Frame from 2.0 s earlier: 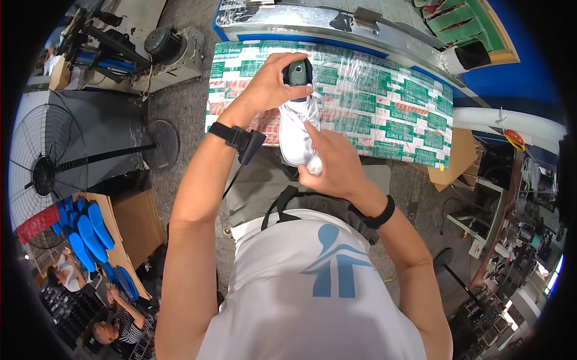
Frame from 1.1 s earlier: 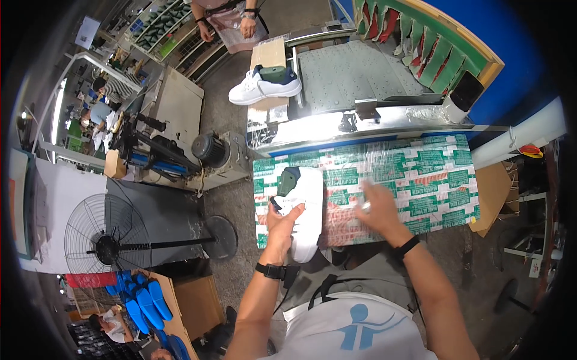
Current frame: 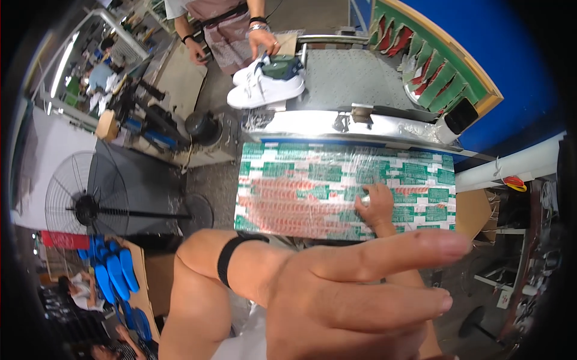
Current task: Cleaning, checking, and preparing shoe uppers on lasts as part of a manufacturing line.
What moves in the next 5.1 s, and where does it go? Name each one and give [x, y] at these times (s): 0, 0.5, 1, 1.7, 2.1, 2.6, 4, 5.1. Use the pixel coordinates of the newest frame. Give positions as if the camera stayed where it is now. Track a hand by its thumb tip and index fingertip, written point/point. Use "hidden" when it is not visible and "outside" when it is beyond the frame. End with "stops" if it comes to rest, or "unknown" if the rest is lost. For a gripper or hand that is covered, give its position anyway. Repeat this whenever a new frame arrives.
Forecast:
white sneaker on green last: [415, 87] [415, 87] [415, 87] [390, 75] [382, 71] [333, 80] [304, 198] [310, 199]
lace hook with white wrapped handle: [365, 201] [364, 200] [374, 196] [409, 198] [412, 199] [417, 198] [309, 228] [322, 233]
left hand: [398, 325]/[417, 314] outside/[221, 348] [327, 261]/[332, 253] [398, 100]/[382, 62] [391, 78]/[380, 64] [328, 109]/[319, 76] [259, 159]/[252, 153] [314, 183]/[315, 159]
right hand: [360, 198]/[367, 189] [359, 198]/[366, 191] [371, 192]/[378, 184] [407, 194]/[415, 189] [408, 196]/[416, 189] [411, 193]/[418, 189] [302, 230]/[305, 194] [306, 238]/[321, 205]

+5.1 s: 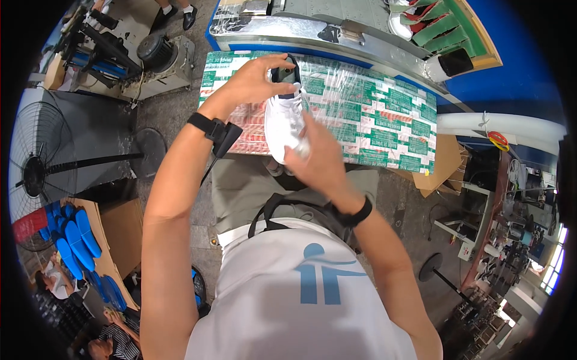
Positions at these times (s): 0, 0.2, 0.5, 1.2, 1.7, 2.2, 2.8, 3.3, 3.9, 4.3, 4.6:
white sneaker on green last: [285, 110] [286, 111] [280, 113] [285, 113] [281, 112] [239, 111] outside outside stops
white sneaker on green last: [399, 22] [399, 22] [399, 22] [399, 22] [399, 22] [399, 22] [399, 22] [383, 9] [324, 62] [283, 115] [277, 111]
lace hook with white wrapped handle: [302, 148] [303, 137] [332, 172] [294, 154] [320, 147] [307, 130] [346, 125] [347, 128] [349, 120] [353, 121] [283, 155]
left hand: [291, 92]/[293, 66] [296, 91]/[296, 69] [288, 92]/[292, 75] [298, 92]/[299, 78] [284, 90]/[286, 70] [246, 91]/[234, 83] outside [375, 5]/outside [304, 74]/[286, 58] [269, 119]/[259, 102] [253, 98]/[258, 84]
right hand: [282, 155]/[301, 115] [293, 139]/[307, 100] [315, 179]/[322, 136] [284, 155]/[293, 112] [303, 151]/[315, 117] [300, 130]/[309, 105] [340, 123]/[349, 108] [337, 124]/[346, 110] [342, 117]/[351, 105] [335, 123]/[351, 98] [272, 158]/[281, 111]

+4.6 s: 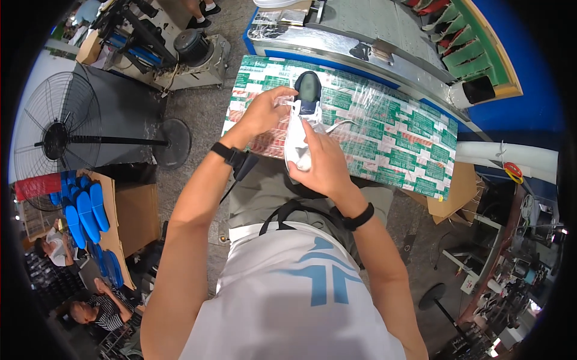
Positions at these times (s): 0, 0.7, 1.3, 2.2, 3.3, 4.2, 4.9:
white sneaker on green last: [304, 119] [305, 125] [306, 126] [304, 130] [303, 126] outside outside
lace hook with white wrapped handle: [304, 162] [250, 187] [316, 152] [312, 167] [336, 158] [371, 142] [383, 135]
left hand: [283, 103]/[289, 91] [312, 107]/[315, 83] [314, 108]/[319, 81] [312, 108]/[316, 81] [299, 105]/[302, 74] [281, 2]/outside [273, 84]/[276, 75]
right hand: [294, 163]/[308, 119] [247, 193]/[251, 164] [306, 154]/[325, 117] [301, 171]/[313, 128] [315, 162]/[338, 129] [358, 139]/[380, 118] [368, 134]/[395, 117]

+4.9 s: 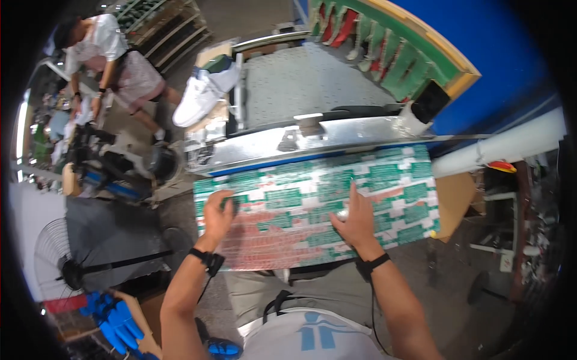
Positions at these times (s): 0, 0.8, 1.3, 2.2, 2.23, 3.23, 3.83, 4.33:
white sneaker on green last: hidden [394, 67] [378, 81] [276, 220] [273, 219] [275, 230] [271, 227] [275, 231]
lace hook with white wrapped handle: [343, 214] [359, 206] [359, 206] [359, 206] [359, 206] [300, 261] [271, 265] [296, 285]
left hand: [229, 202]/[229, 192] [237, 217]/[233, 200] [237, 218]/[233, 200] [241, 214]/[239, 204] [247, 217]/[244, 206] [270, 210]/[266, 178] stops
right hand: [332, 214]/[352, 186] [400, 41]/[411, 53] [368, 67]/[387, 70] [271, 228]/[285, 205] [270, 231]/[286, 208] [296, 267]/[284, 239] [281, 260]/[268, 232] [299, 286]/[283, 255]

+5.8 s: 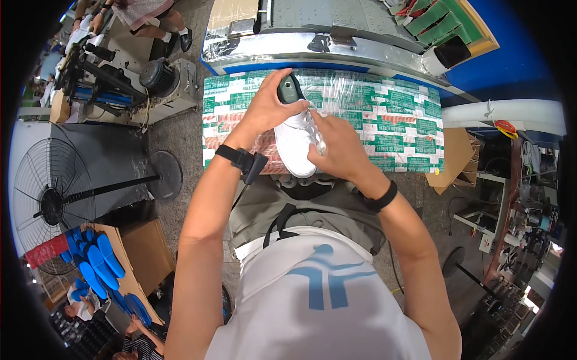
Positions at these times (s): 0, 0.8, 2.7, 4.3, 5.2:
white sneaker on green last: [295, 126] [291, 128] [228, 25] [214, 17] [214, 17]
white sneaker on green last: hidden hidden [387, 3] outside [277, 135]
lace hook with white wrapped handle: [319, 146] [314, 174] [372, 127] [377, 123] [364, 140]
left hand: [304, 104]/[290, 69] [294, 104]/[284, 72] [244, 26]/[231, 2] outside [272, 144]/[277, 151]
right hand: [313, 146]/[316, 112] [305, 174]/[308, 135] [362, 131]/[375, 107] [362, 132]/[373, 109] [352, 145]/[364, 125]

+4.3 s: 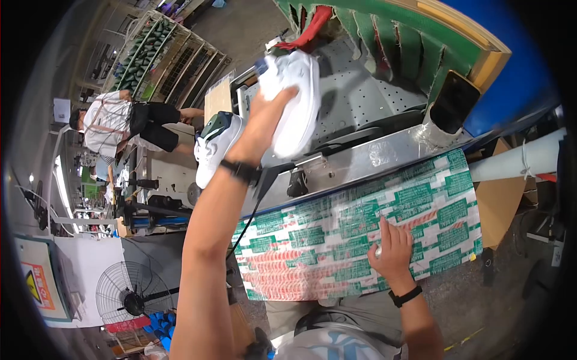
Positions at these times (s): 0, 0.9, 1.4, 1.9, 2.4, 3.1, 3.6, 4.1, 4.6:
white sneaker on green last: [292, 101] [275, 295] [288, 275] [287, 276] [286, 281] [286, 280] [286, 278] [281, 275] [280, 258]
lace hook with white wrapped handle: [379, 251] [381, 254] [296, 299] [294, 329] [323, 327] [303, 316] [309, 321] [344, 269] [382, 242]
left hand: [298, 92]/[295, 82] [281, 293]/[289, 294] [278, 259]/[273, 234] [282, 261]/[272, 232] [287, 262]/[270, 226] [289, 261]/[274, 226] [287, 259]/[270, 223] [281, 274]/[271, 263] [293, 263]/[264, 241]
right hand: [379, 245]/[384, 220] [368, 264]/[380, 238] [296, 295]/[280, 276] [289, 330]/[280, 309] [322, 324]/[309, 300] [301, 311]/[286, 288] [302, 324]/[294, 297] [337, 267]/[340, 240] [380, 236]/[388, 209]

